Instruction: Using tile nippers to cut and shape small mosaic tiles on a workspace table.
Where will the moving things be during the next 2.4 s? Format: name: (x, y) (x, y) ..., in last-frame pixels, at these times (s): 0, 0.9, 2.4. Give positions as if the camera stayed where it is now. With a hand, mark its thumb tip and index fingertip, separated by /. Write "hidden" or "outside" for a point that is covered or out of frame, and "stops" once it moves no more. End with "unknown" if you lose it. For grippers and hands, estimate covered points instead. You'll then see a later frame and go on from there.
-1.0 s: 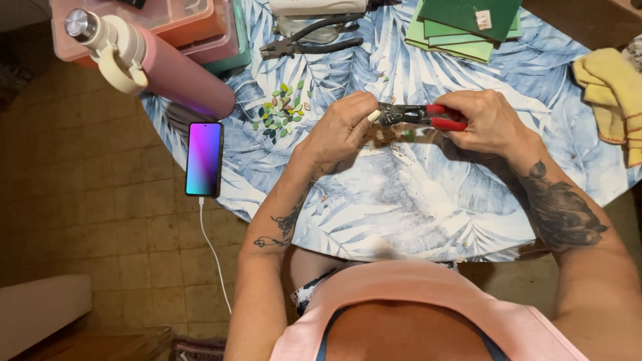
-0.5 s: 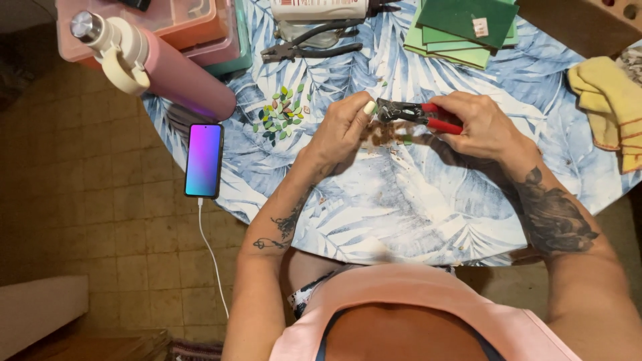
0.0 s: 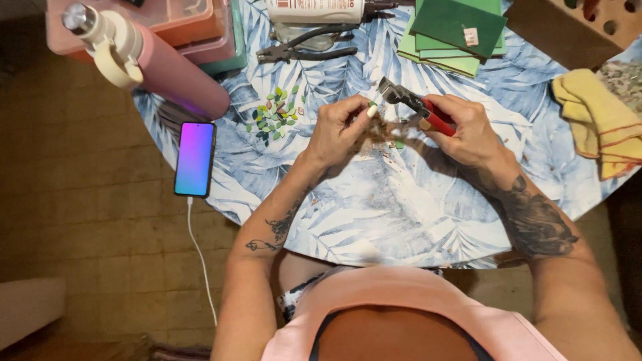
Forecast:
red-handled tile nippers: (417, 105) (403, 121) (401, 124)
small green mosaic tile: (372, 103) (359, 99) (356, 114)
left hand: (371, 110)/(373, 117) (351, 101)/(356, 113) (351, 107)/(352, 109)
right hand: (423, 129)/(423, 103) (414, 141)/(411, 114) (415, 144)/(406, 113)

